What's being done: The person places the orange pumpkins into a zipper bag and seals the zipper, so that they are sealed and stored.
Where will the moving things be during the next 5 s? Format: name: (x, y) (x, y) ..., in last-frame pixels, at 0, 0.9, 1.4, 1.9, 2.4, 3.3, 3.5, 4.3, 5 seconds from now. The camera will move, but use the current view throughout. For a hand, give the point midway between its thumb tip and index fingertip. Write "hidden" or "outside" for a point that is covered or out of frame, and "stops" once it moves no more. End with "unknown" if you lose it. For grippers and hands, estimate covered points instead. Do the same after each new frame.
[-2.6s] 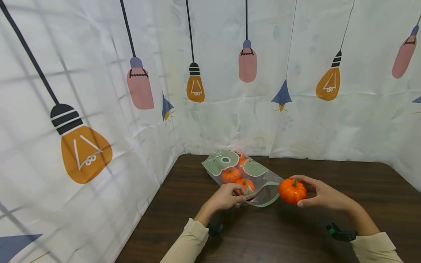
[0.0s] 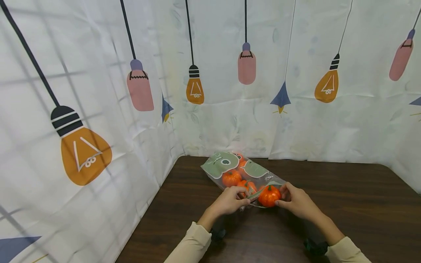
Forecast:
small orange pumpkin: (269, 196) (262, 189) (258, 183) (259, 183) (261, 184) (265, 180) (266, 180) stops
left hand: (245, 205) (244, 205) (244, 204) (245, 206) (251, 210) (263, 215) (263, 215) (260, 210) (265, 202)
right hand: (273, 200) (267, 199) (261, 199) (264, 198) (277, 191) (276, 190) (278, 188) (281, 186) (277, 197)

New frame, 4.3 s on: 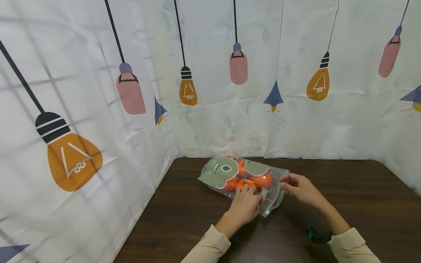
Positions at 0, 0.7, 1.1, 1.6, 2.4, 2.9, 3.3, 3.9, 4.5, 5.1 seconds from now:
clear zipper bag with green cartoon print: (244, 181) (244, 177) (244, 176) (244, 176) (243, 175) (243, 174) (243, 175) (245, 176) (248, 178) (255, 180)
small orange pumpkin: (261, 179) (262, 177) (262, 177) (262, 177) (262, 177) (262, 177) (263, 177) (265, 179) (269, 181) (275, 184)
left hand: (254, 210) (259, 201) (257, 197) (258, 198) (259, 197) (258, 197) (259, 200) (261, 202) (260, 204) (257, 204)
right hand: (275, 185) (271, 197) (266, 204) (267, 197) (268, 196) (272, 195) (275, 195) (279, 193) (284, 193) (291, 192)

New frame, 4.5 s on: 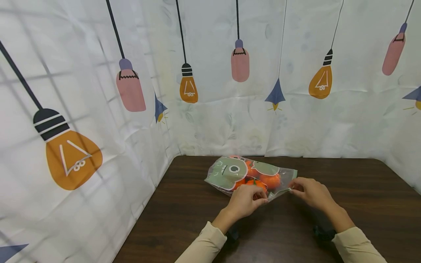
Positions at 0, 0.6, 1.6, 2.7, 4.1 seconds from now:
clear zipper bag with green cartoon print: (250, 177) (257, 179) (260, 177) (262, 177) (258, 181)
small orange pumpkin: (270, 180) (276, 183) (281, 183) stops
left hand: (262, 203) (259, 203) (256, 200) (252, 196) (269, 217)
right hand: (285, 192) (293, 191) (304, 189) (311, 188) (292, 180)

